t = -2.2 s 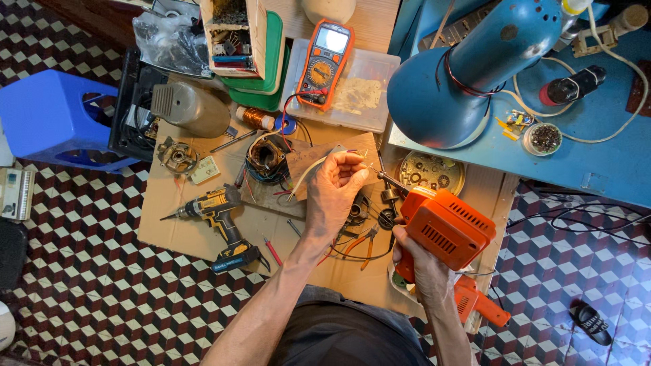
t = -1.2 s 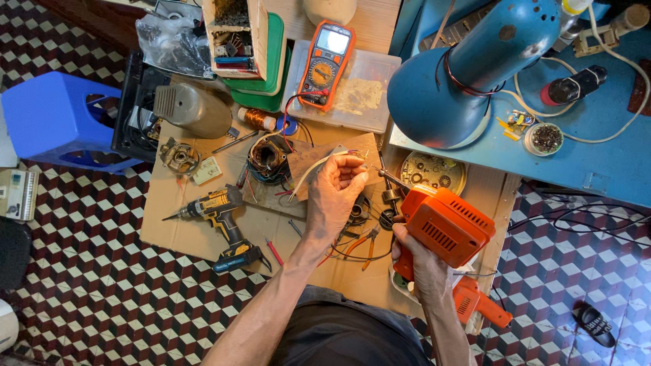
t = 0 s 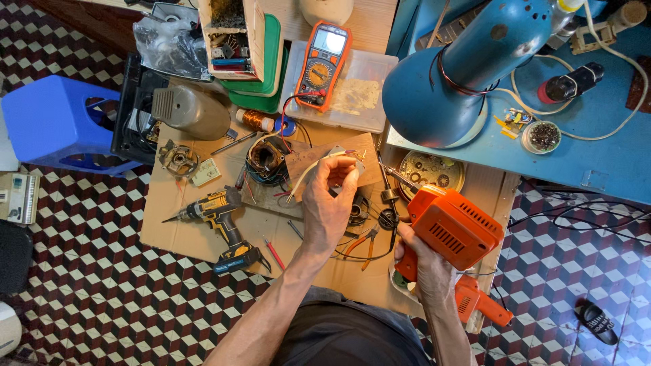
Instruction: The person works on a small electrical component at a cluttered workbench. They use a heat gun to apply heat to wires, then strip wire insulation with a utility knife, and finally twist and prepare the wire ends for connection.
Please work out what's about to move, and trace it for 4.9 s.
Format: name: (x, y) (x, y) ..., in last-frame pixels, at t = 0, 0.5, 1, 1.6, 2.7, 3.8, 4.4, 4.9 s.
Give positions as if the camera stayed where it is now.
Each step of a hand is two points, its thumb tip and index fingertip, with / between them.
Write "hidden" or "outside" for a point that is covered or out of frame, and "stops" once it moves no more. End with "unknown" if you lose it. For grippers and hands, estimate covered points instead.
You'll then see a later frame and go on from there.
orange soldering gun: (453, 226) (552, 295) (605, 263) (622, 166) (642, 155) stops
left hand: (354, 173)/(351, 164) (426, 244)/(424, 239) (545, 217)/(549, 202) (351, 264)/(351, 255) (332, 225)/(342, 221) (389, 185)/(390, 177) (387, 182)/(389, 180) (385, 180)/(385, 179)
right hand: (404, 229)/(408, 219) (492, 274)/(502, 269) (581, 275)/(627, 277) (600, 197)/(646, 189) (393, 213)/(402, 203) (398, 187)/(398, 183) (397, 183)/(400, 179) (402, 181)/(395, 182)

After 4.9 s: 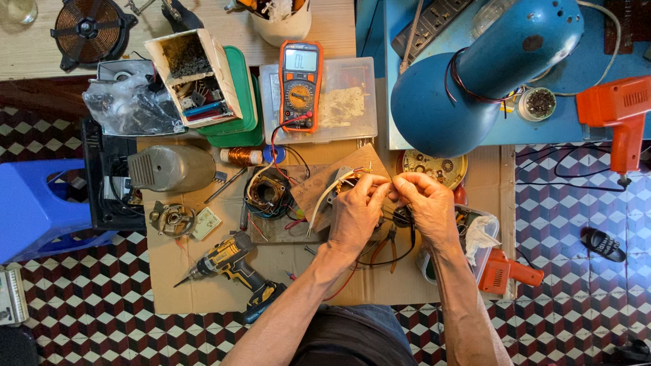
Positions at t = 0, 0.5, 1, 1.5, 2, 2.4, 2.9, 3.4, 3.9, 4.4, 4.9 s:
left hand: (386, 187)/(385, 183) (383, 187)/(380, 185) (382, 187)/(381, 185) (384, 189)/(383, 186) (383, 189)/(384, 186) (383, 187)/(384, 185) (383, 188)/(383, 186) (384, 187)/(384, 185) (383, 187)/(383, 185) (386, 193)/(384, 181) (338, 198)/(331, 185)
right hand: (401, 181)/(393, 181) (411, 175)/(404, 174) (472, 224)/(459, 224) (402, 189)/(411, 166) (397, 182)/(397, 162) (402, 182)/(402, 160) (401, 181)/(401, 158) (400, 179)/(400, 159) (419, 171)/(414, 165) (400, 180)/(395, 179) (403, 178)/(400, 176)

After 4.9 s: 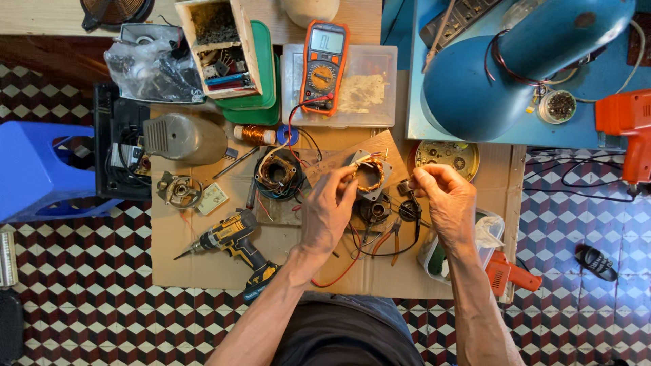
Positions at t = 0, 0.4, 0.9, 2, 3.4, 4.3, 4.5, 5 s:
left hand: (355, 184)/(350, 170) (366, 173)/(362, 152) (366, 182)/(361, 170) (374, 168)/(369, 159) (370, 169)/(367, 160) (383, 168)/(379, 160) stops
right hand: (420, 172)/(416, 170) (419, 173)/(417, 172) (421, 165)/(421, 164) (399, 160)/(397, 159) (399, 162)/(397, 165) (396, 163)/(394, 167) (399, 163)/(396, 167) (402, 161)/(398, 167)

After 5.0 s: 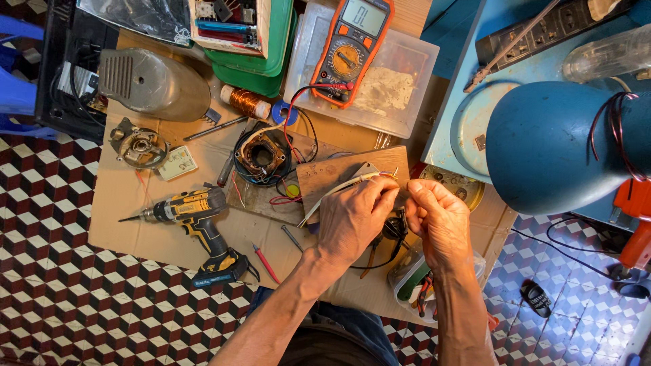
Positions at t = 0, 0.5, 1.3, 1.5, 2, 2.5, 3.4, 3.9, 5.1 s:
green utility knife: (412, 284) (412, 284) (412, 284) (412, 284) (412, 284) (412, 284) (412, 284) (412, 284) (438, 300)
grey motor stator with copper windings and cream leads: (367, 187) (367, 187) (367, 188) (367, 190) (374, 197) (378, 197) (384, 204) (390, 205) (386, 201)
left hand: (395, 193)/(390, 186) (395, 193)/(389, 185) (393, 193)/(389, 185) (395, 194)/(391, 186) (400, 193)/(395, 187) (400, 187)/(394, 181) (406, 196)/(400, 188) (414, 199)/(408, 192) (411, 202)/(410, 196)
right hand: (417, 185)/(408, 188) (417, 183)/(406, 186) (476, 198)/(459, 188) (488, 225)/(471, 214) (479, 267)/(462, 259) (403, 306)/(397, 295) (337, 216)/(337, 218) (419, 272)/(422, 274) (461, 264)/(443, 236)

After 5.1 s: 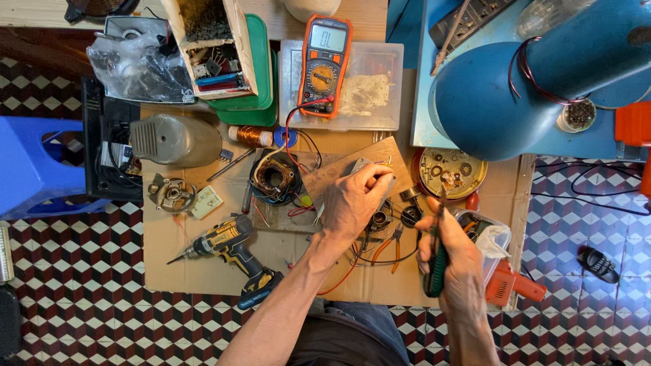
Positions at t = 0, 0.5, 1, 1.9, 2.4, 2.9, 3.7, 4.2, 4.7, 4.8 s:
green utility knife: (437, 259) (406, 236) (410, 234) (407, 235) (404, 237) (410, 237) (408, 239) (411, 237) (406, 242) (404, 241)
right hand: (451, 221)/(434, 202) (406, 193)/(391, 172) (413, 189)/(394, 171) (403, 197)/(389, 175) (398, 197)/(390, 177) (405, 197)/(393, 176) (403, 197)/(388, 177) (406, 196)/(393, 173) (398, 201)/(394, 178) (396, 198)/(392, 177)

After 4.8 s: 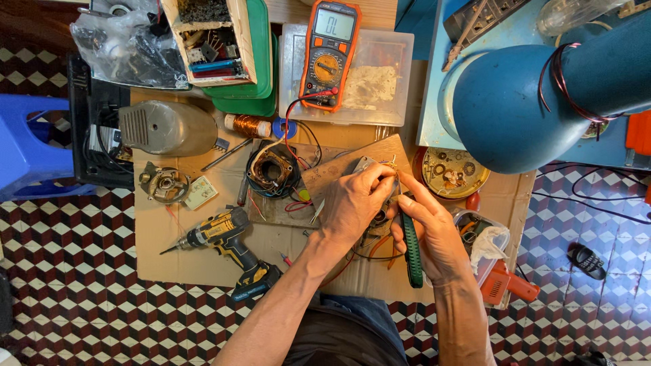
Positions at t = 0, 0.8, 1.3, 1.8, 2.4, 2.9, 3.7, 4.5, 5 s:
green utility knife: (411, 242) (415, 242) (417, 242) (414, 244) (412, 244) (414, 243) (414, 243) (447, 262) (408, 272)
right hand: (406, 198)/(400, 173) (413, 196)/(398, 172) (416, 196)/(400, 172) (411, 198)/(400, 172) (408, 198)/(396, 172) (410, 197)/(399, 172) (410, 197)/(399, 173) (459, 222)/(458, 191) (407, 246)/(417, 231)

